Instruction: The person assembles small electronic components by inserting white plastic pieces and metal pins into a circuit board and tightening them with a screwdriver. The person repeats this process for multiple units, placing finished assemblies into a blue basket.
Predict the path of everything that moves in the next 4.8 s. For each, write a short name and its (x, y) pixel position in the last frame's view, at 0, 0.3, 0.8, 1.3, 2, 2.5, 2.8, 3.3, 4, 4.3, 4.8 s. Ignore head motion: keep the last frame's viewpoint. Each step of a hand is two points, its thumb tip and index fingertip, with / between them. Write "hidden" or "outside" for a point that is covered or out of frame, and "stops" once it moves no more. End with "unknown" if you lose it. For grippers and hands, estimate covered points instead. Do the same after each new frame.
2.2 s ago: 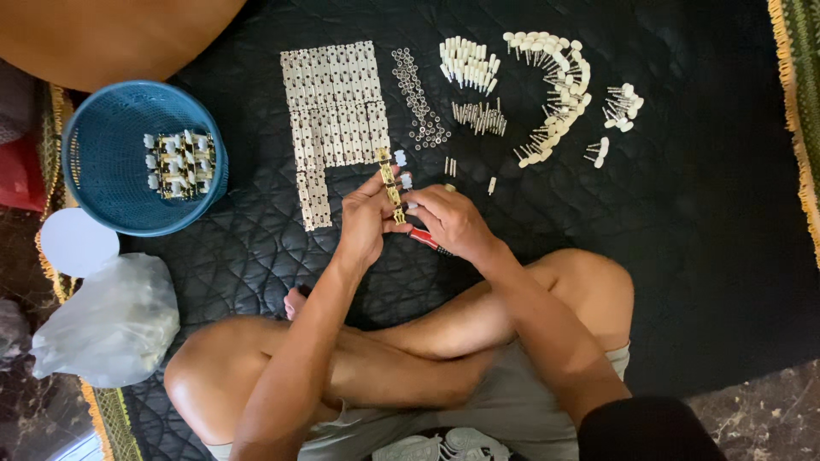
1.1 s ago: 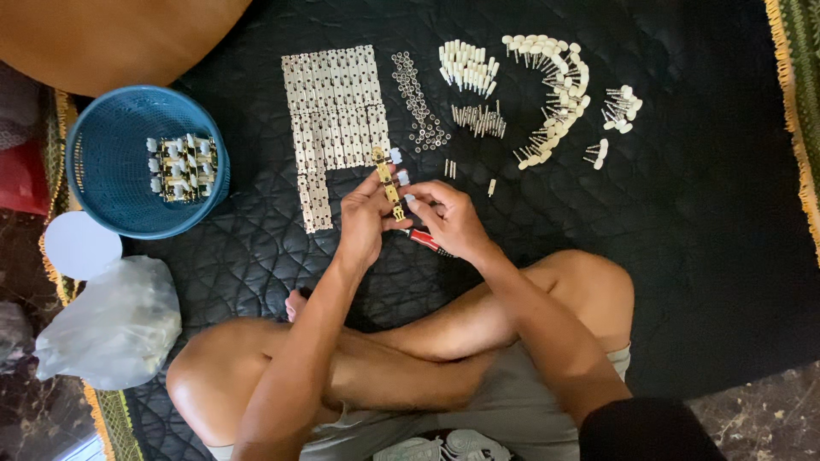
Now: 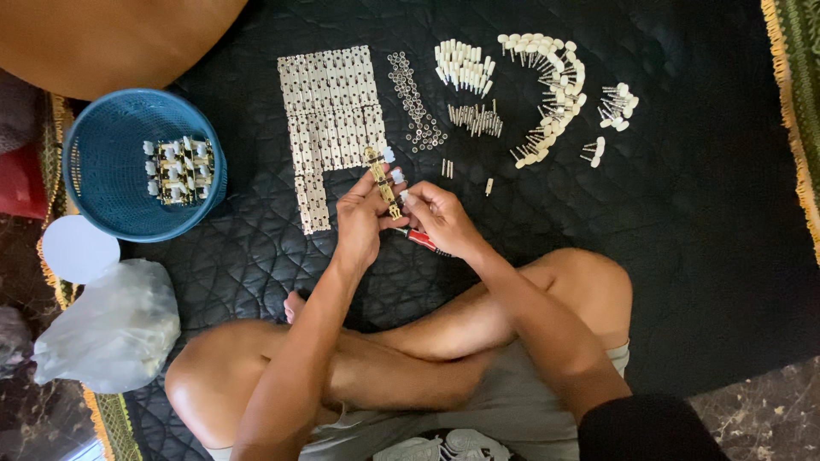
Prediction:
gold tuner plate with white knobs: (384, 184) (387, 183) (406, 168) (403, 216) (384, 202) (387, 201) (404, 205) (406, 207) (400, 209) (399, 208) (381, 195)
small white plastic post with metal pin: (488, 187) (488, 187) (488, 187) (488, 187) (488, 187) (452, 186) (427, 185) hidden hidden hidden hidden
left hand: (388, 203)/(387, 166) (387, 200)/(386, 163) (396, 206)/(401, 176) (401, 200)/(407, 189) (389, 196)/(394, 193) (389, 196)/(392, 191) (410, 200)/(410, 198) (412, 207)/(412, 197) (406, 204)/(408, 198) (400, 202)/(404, 199) (378, 187)/(384, 187)
right hand: (409, 198)/(404, 208) (400, 212)/(399, 213) (443, 165)/(440, 167) (423, 186)/(420, 195) (515, 149)/(509, 143) (488, 188)/(492, 182) (435, 184)/(433, 174) (418, 190)/(411, 183) (411, 196)/(401, 188) (408, 195)/(397, 186) (420, 184)/(415, 179)

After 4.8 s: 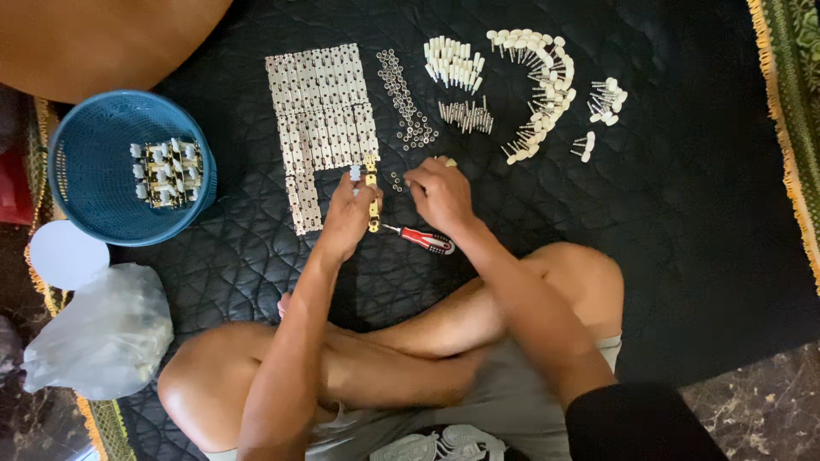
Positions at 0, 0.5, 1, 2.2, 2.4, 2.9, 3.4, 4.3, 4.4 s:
left hand: (369, 187)/(376, 187) (380, 191)/(386, 188) (381, 194)/(388, 187) (386, 193)/(392, 192) (387, 193)/(391, 193) (385, 193)/(390, 191) (386, 194)/(394, 193) (380, 192)/(384, 187) (379, 193)/(382, 187)
right hand: (412, 183)/(406, 179) (403, 193)/(404, 191) (404, 176)/(396, 170) (401, 187)/(387, 187) (402, 190)/(386, 188) (402, 192)/(387, 188) (402, 190)/(388, 188) (411, 219)/(416, 209) (414, 250)/(419, 217)

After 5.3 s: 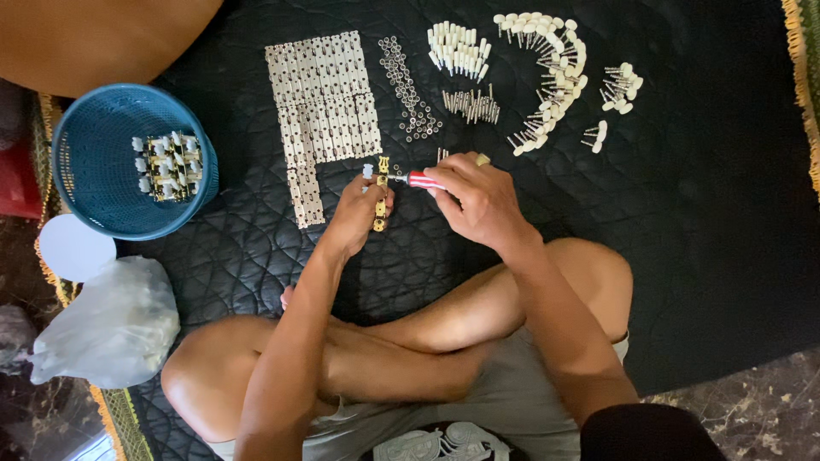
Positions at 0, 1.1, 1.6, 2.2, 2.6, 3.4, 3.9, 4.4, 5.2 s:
gold tuner plate with white knobs: (382, 193) (382, 182) (376, 177) (371, 175) (368, 174) stops
red flag-patterned screwdriver: (424, 181) (416, 181) (404, 183) (405, 185) (399, 187) (399, 187) (400, 186) (407, 183) (422, 180)
left hand: (382, 188)/(386, 184) (383, 188)/(386, 180) (381, 187)/(369, 172) (374, 182)/(359, 169) (365, 185)/(350, 167) (369, 186)/(352, 167) (368, 185)/(350, 167) (367, 183)/(348, 166) (365, 183)/(353, 174)
right hand: (436, 188)/(425, 175) (430, 190)/(422, 183) (420, 192)/(413, 189) (422, 191)/(422, 176) (419, 194)/(423, 181) (422, 190)/(421, 179) (423, 184)/(420, 179) (426, 181)/(422, 172) (425, 192)/(432, 167)

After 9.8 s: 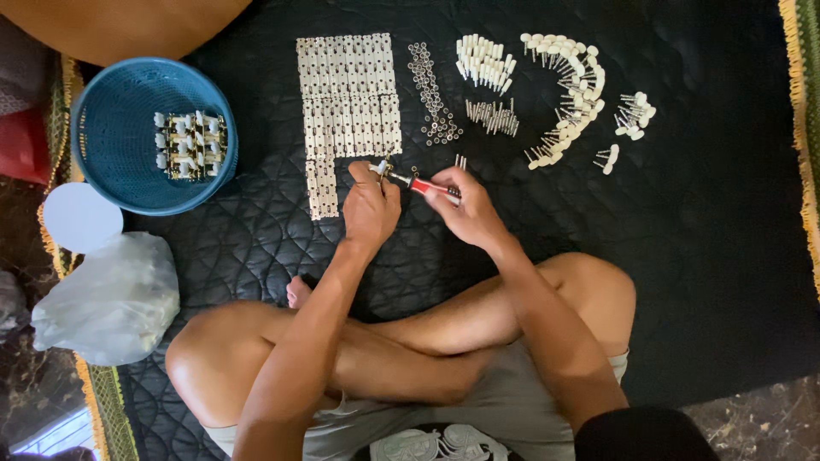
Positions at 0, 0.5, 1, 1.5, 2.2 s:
gold tuner plate with white knobs: (383, 172) (386, 175) (388, 171) (389, 197) (405, 210)
red flag-patterned screwdriver: (425, 187) (427, 193) (429, 199) (428, 233) (414, 246)
left hand: (386, 183)/(371, 168) (388, 190)/(371, 171) (387, 181)/(376, 162) (382, 165)/(395, 183) (411, 178)/(403, 217)
right hand: (440, 185)/(431, 184) (436, 187)/(428, 195) (435, 188)/(431, 210) (429, 231)/(434, 223) (420, 196)/(417, 192)

